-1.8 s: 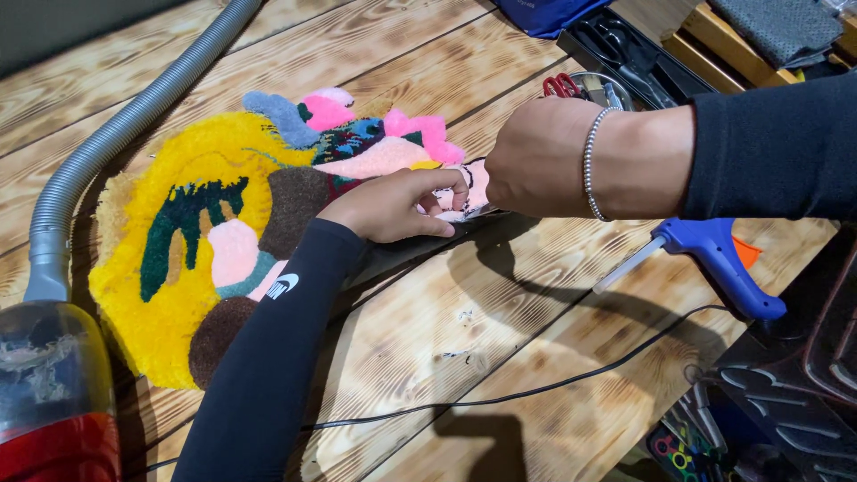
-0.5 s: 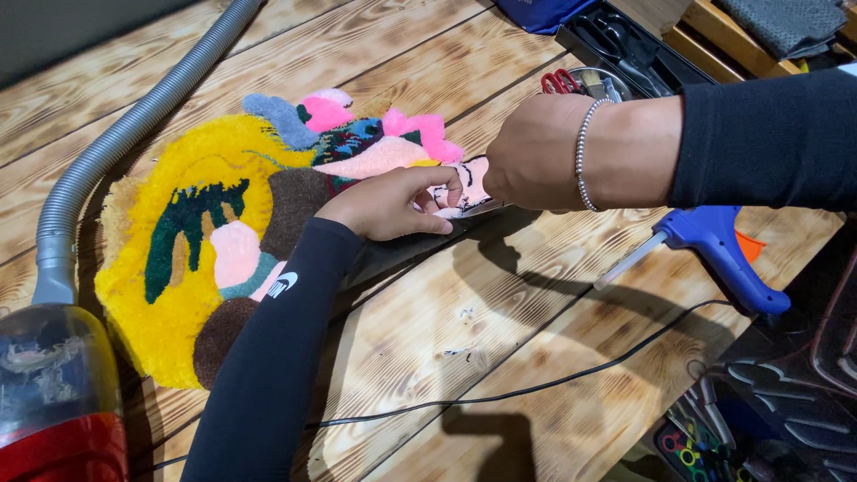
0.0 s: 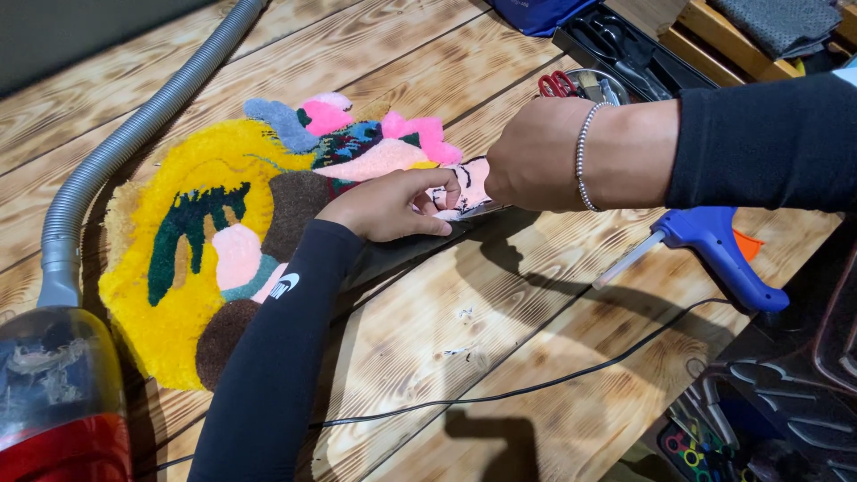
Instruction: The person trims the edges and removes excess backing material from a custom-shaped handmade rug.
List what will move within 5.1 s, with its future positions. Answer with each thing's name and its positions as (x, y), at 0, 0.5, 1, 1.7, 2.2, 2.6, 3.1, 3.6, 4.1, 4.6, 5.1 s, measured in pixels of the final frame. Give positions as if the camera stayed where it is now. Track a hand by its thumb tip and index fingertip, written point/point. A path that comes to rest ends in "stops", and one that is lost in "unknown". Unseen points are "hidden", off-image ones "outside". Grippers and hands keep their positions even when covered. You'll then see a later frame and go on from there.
long silver scissors: (487, 208) (505, 202) (508, 206) (496, 217) (518, 221) (505, 216) (497, 215) (496, 213) (500, 214) (507, 211) (509, 207)
right hand: (533, 192)/(526, 188) (556, 210)/(536, 184) (559, 209)/(541, 191) (548, 228)/(542, 223) (566, 227)/(570, 225) (551, 227)/(558, 219) (549, 223)/(541, 216) (539, 224)/(538, 218) (540, 227)/(544, 227) (545, 217)/(540, 218) (543, 213)/(549, 213)

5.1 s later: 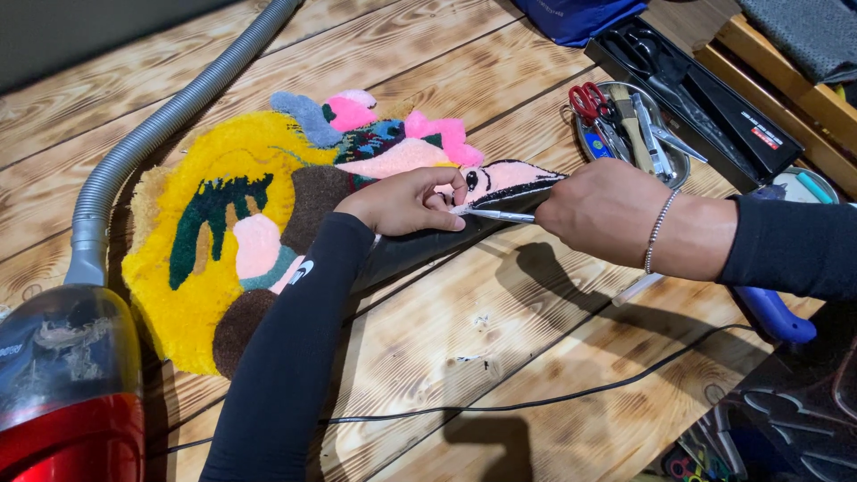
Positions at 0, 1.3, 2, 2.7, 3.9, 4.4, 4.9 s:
colorful tufted rug: (316, 208) (311, 207) (313, 207) (313, 205) (317, 234) (323, 228) (308, 223)
long silver scissors: (530, 218) (528, 218) (519, 203) (448, 160) (504, 203) (475, 156) (502, 148)
left hand: (462, 228)/(456, 209) (461, 232)/(453, 210) (462, 232)/(457, 212) (462, 231)/(463, 202) (418, 281)/(416, 247) (412, 253)/(421, 217) (399, 263)/(455, 235)
right hand: (565, 226)/(570, 227) (564, 230)/(570, 217) (553, 229)/(559, 211) (452, 198)/(456, 190) (514, 245)/(516, 224) (487, 196)/(501, 191) (509, 194)/(523, 200)

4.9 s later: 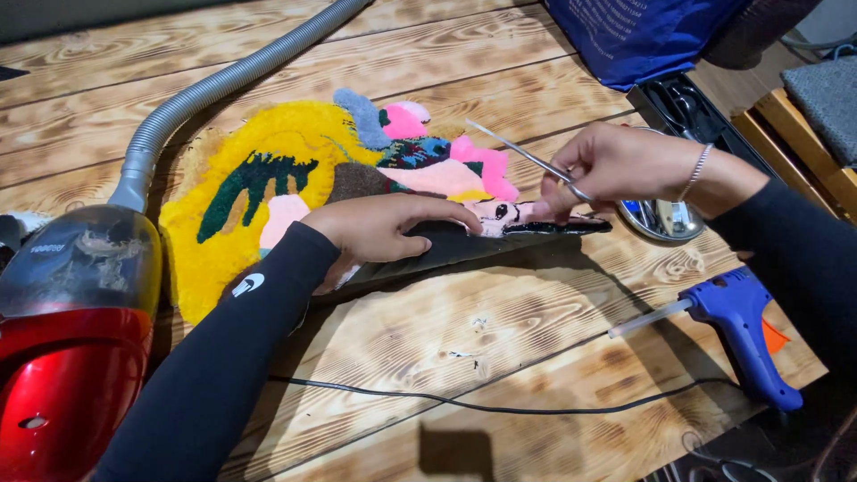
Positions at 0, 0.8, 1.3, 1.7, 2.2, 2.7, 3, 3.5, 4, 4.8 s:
long silver scissors: (538, 162) (538, 262) (535, 269) (532, 266) (534, 254) (544, 232) (543, 233) (542, 231) (540, 221) (536, 222)
left hand: (423, 249)/(479, 233) (416, 245)/(470, 232) (415, 248)/(476, 230) (414, 247)/(475, 232) (413, 244)/(471, 230) (412, 240)/(467, 219) (413, 239)/(468, 220) (411, 238)/(466, 218) stops
right hand: (536, 204)/(548, 214) (571, 312)/(557, 285) (567, 317)/(573, 280) (568, 316)/(571, 283) (579, 292)/(583, 269) (612, 252)/(581, 235) (582, 261)/(588, 247) (579, 262)/(581, 240) (592, 245)/(591, 223) (576, 250)/(578, 229)

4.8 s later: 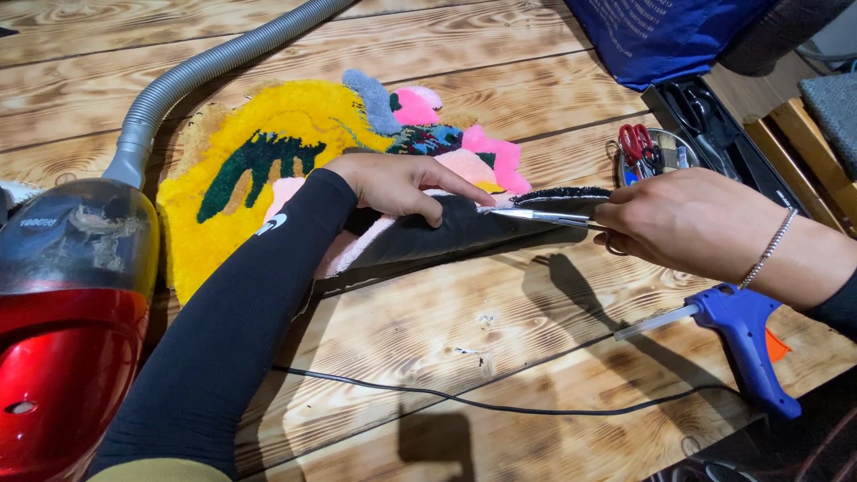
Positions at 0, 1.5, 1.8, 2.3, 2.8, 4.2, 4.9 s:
right hand: (608, 250)/(610, 229) (621, 247)/(617, 224) (623, 240)/(616, 220) (625, 247)/(621, 220) (621, 238)/(616, 217) (620, 237)/(603, 223) (608, 265)/(612, 228)

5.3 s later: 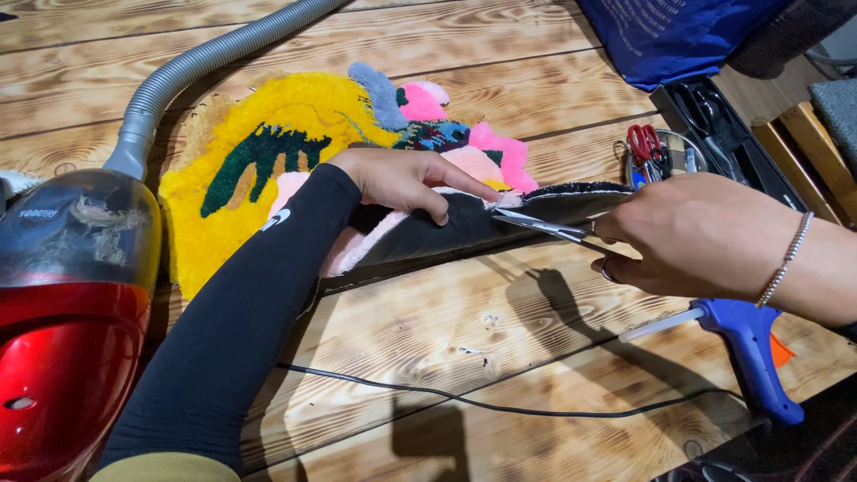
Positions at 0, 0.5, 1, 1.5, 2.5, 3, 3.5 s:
long silver scissors: (562, 233) (555, 235) (561, 225) (561, 226) (504, 152) (517, 117) (550, 256)
left hand: (441, 225)/(497, 204) (443, 225)/(486, 202) (441, 224)/(487, 206) (441, 227)/(486, 210) (446, 231)/(478, 208) (453, 229)/(484, 209) (447, 231)/(485, 215)
right hand: (605, 279)/(602, 245) (587, 276)/(608, 255) (597, 262)/(594, 238) (601, 254)/(597, 233) (525, 193)/(525, 178) (538, 161)/(532, 135) (575, 306)/(607, 288)

